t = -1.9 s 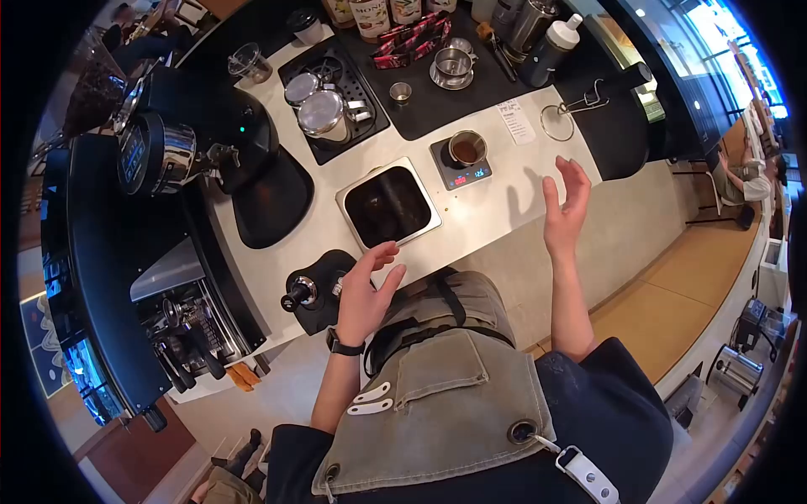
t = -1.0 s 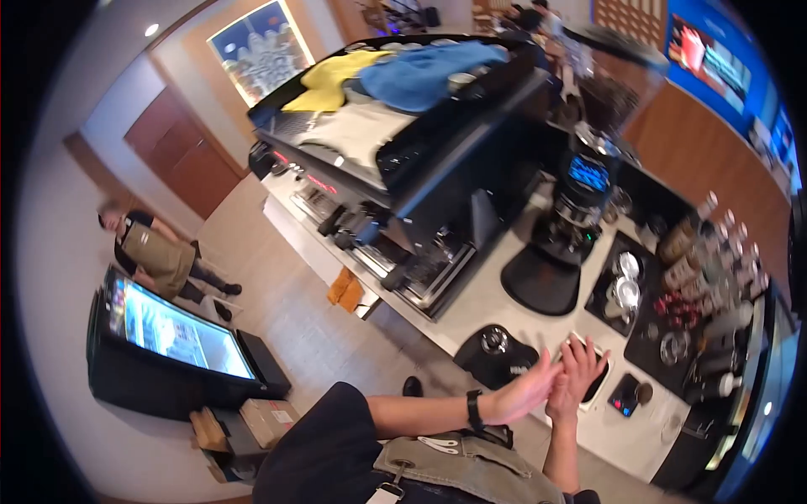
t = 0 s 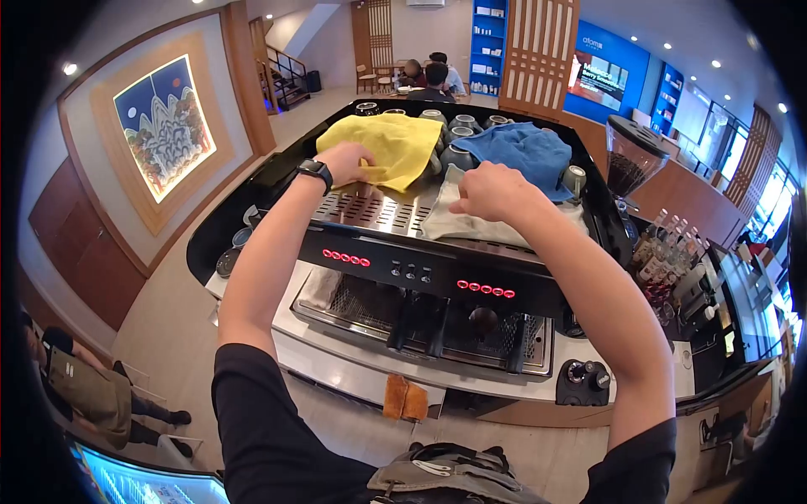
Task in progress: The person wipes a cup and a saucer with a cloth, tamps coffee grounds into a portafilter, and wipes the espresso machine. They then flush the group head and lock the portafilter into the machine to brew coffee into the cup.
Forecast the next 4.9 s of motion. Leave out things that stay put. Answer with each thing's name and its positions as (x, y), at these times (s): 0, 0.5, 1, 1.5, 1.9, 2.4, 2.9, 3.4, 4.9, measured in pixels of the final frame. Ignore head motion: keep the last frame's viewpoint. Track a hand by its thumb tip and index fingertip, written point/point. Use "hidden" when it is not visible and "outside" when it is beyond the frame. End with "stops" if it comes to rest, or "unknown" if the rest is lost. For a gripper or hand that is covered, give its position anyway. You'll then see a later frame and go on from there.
pale green cloth: (485, 220) (480, 215) (488, 215) (502, 203) (600, 210) (641, 275) (569, 414) (603, 459) (589, 453)
yellow cloth: (385, 147) (368, 143) (372, 144) (379, 143) (382, 133) stops
green cup with cream interior: (455, 159) (455, 159) (455, 159) (455, 159) (425, 159) (381, 124) (549, 381) (580, 456) (589, 438)
left hand: (369, 178)/(370, 166) (332, 144)/(337, 132) (378, 118)/(374, 113) (425, 122)/(422, 99) (407, 176)/(431, 142) (387, 144)/(377, 113) (560, 431)/(579, 399) (611, 456)/(617, 442) (612, 456)/(616, 425)
right hand: (457, 212)/(473, 198) (482, 214)/(481, 207) (487, 218)/(492, 211) (511, 192)/(513, 195) (661, 244)/(650, 213) (674, 317)/(674, 273) (584, 431)/(566, 417) (595, 484)/(600, 475) (608, 448)/(597, 449)

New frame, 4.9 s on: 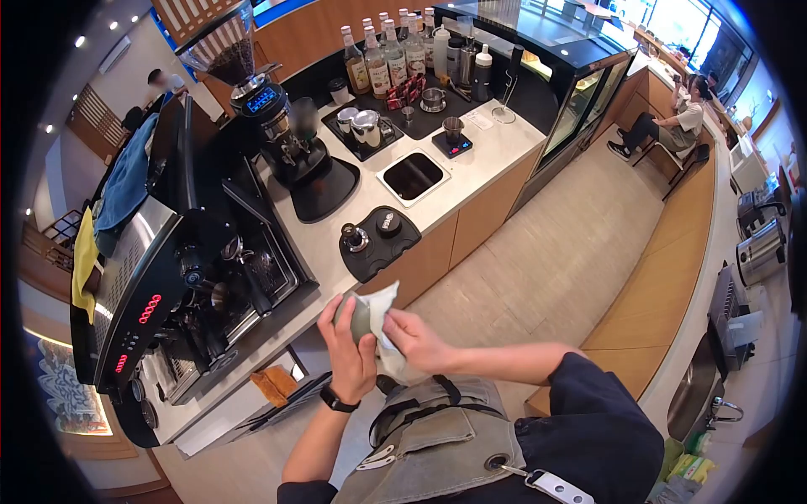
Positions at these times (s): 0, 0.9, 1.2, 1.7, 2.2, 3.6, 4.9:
pale green cloth: (385, 330) (389, 289) (336, 347) (242, 431) (179, 449) (149, 427) (160, 431)
green cup with cream interior: (359, 320) (367, 336) (312, 374) (241, 453) (169, 461) (161, 418) (162, 418)
left hand: (377, 335)/(348, 299) (401, 355)/(327, 324) (342, 386)/(270, 370) (244, 478)/(230, 434) (178, 471)/(154, 455) (163, 423)/(152, 415) (121, 375)/(127, 376)
right hand: (378, 322)/(371, 329) (402, 293)/(359, 297) (324, 342)/(311, 346) (267, 453)/(250, 458) (188, 460)/(185, 460) (142, 425)/(140, 412) (155, 434)/(161, 418)

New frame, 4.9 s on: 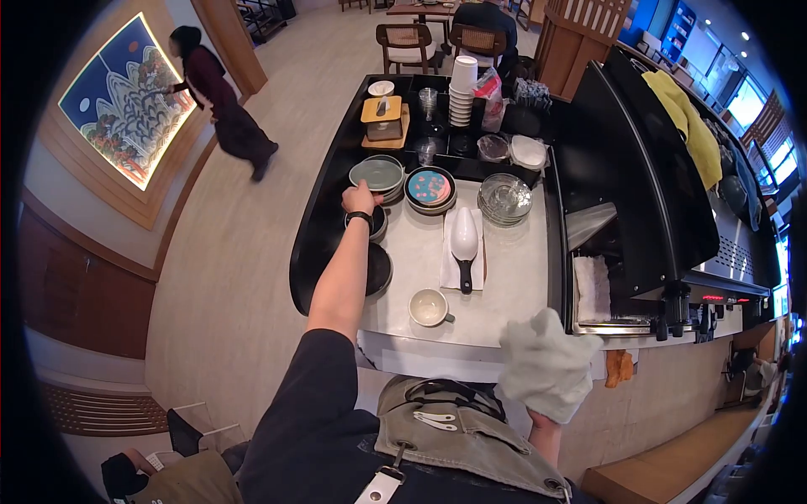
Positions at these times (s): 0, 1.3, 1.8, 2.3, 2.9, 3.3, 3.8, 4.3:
pale green cloth: (549, 365) (655, 409) (678, 403) (614, 395) (595, 407) (564, 390) (539, 356) (548, 406)
green saucer: (377, 174) (606, 392) (671, 393) (605, 390) (576, 406) (551, 376) (536, 332) (541, 386)
left hand: (364, 179)/(371, 190) (600, 415)/(607, 373) (672, 416)/(667, 402) (599, 398)/(596, 401) (583, 414)/(576, 402) (547, 391)/(554, 374) (508, 332)/(522, 323) (443, 250)/(439, 239)
right hand: (577, 376)/(561, 347) (651, 408)/(679, 382) (685, 400)/(687, 386) (593, 431)/(595, 408) (617, 394)/(614, 381) (599, 375)/(590, 362) (556, 363)/(564, 347) (564, 401)/(566, 389)

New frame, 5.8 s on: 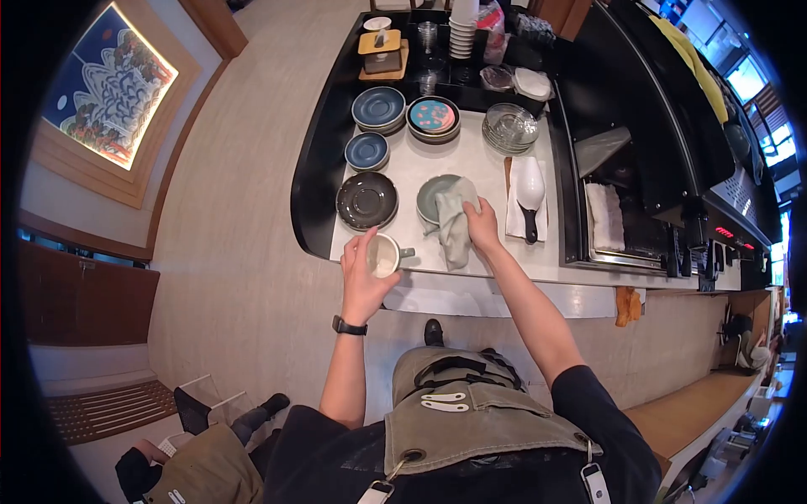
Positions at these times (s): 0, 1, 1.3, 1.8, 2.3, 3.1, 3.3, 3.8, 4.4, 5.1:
pale green cloth: (454, 222) (574, 347) (584, 345) (672, 376) (738, 315) (742, 184) stops
green cup with cream interior: (381, 256) (469, 231) (468, 230) (468, 230) (468, 230) (468, 230) (468, 230) (468, 230) hidden hidden
green saucer: (440, 199) (431, 182) stops
steel dosing cup: hidden hidden hidden (740, 257) (740, 257) (740, 257) (740, 257) (740, 257) (739, 255) (732, 299)
portafilter with black handle: hidden hidden hidden hidden hidden (722, 269) (722, 269) (678, 244) (651, 244) (700, 314)
left hand: (397, 275)/(375, 230) (473, 252)/(468, 205) (547, 296)/(535, 261) (688, 370)/(689, 366) (764, 291)/(770, 288) (755, 208)/(748, 180) (777, 231)/(781, 214) (681, 247)/(672, 234) (654, 249)/(647, 242) (697, 331)/(691, 327)
right hand: (465, 202)/(471, 197) (599, 324)/(579, 314) (607, 339)/(605, 325) (696, 372)/(709, 356) (762, 323)/(765, 315) (763, 227)/(759, 204) (783, 231)/(784, 216) (738, 309)/(736, 306) (734, 255)/(738, 259) (724, 305)/(728, 294)

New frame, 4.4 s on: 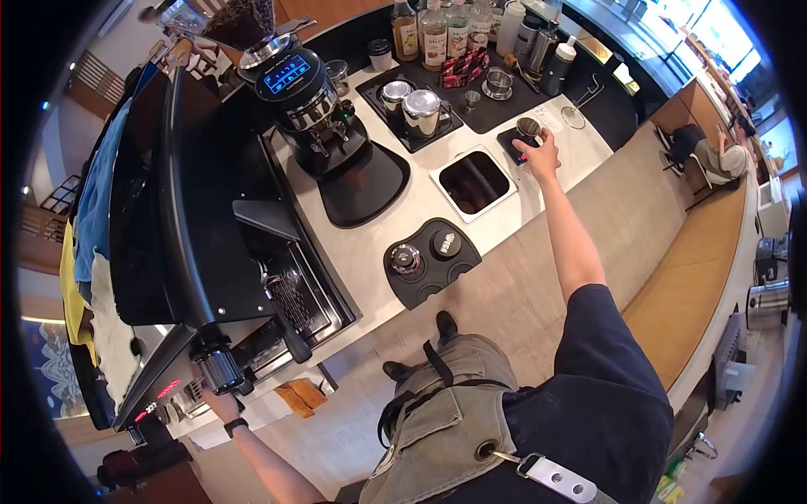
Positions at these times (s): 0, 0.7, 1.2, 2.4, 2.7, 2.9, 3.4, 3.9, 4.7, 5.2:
steel dosing cup: (528, 130) (473, 299) (456, 339) (432, 314) (427, 314) (426, 308) (427, 307) (430, 293) (423, 311) (476, 249)
portafilter with black handle: (208, 382) (337, 405) (441, 356) (437, 316) (434, 316) (433, 309) (433, 310) (430, 312) (430, 315) (432, 308)
left hand: (216, 381)/(210, 377) (350, 427)/(344, 420) (431, 379)/(415, 365) (447, 328)/(456, 329) (446, 325)/(456, 326) (444, 322)/(453, 322) stops
right hand: (515, 141)/(543, 130) (466, 317)/(474, 280) (460, 351)/(455, 319) (440, 322)/(428, 300) (433, 320)/(425, 297) (431, 315)/(423, 293) (433, 317)/(425, 292) (437, 321)/(424, 294) (428, 319)/(415, 289) (490, 237)/(481, 231)

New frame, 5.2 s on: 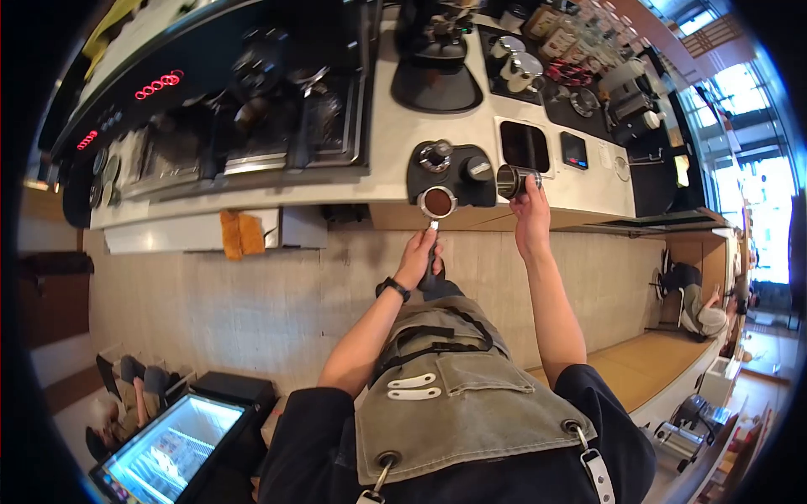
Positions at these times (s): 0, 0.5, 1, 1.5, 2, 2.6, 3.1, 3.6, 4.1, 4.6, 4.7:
steel dosing cup: (511, 181) (565, 128) (584, 97) stops
black coffee distributor: (477, 169) (477, 169) (477, 169) (477, 169) (440, 198) (436, 204) (431, 207) (432, 208) (467, 168) (469, 177) hidden
steel tamper: (436, 155) (436, 155) (436, 155) (436, 155) (436, 155) (436, 155) (436, 155) (436, 155) (436, 155) (436, 161) (440, 184)
right hand: (529, 179)/(519, 175) (556, 129)/(573, 117) (572, 118)/(576, 97) (494, 179)/(484, 147) (449, 215)/(431, 183) (446, 221)/(426, 192) (431, 219)/(420, 201) (442, 223)/(420, 200) (475, 183)/(462, 153) (442, 170)/(445, 153) (448, 192)/(448, 174)

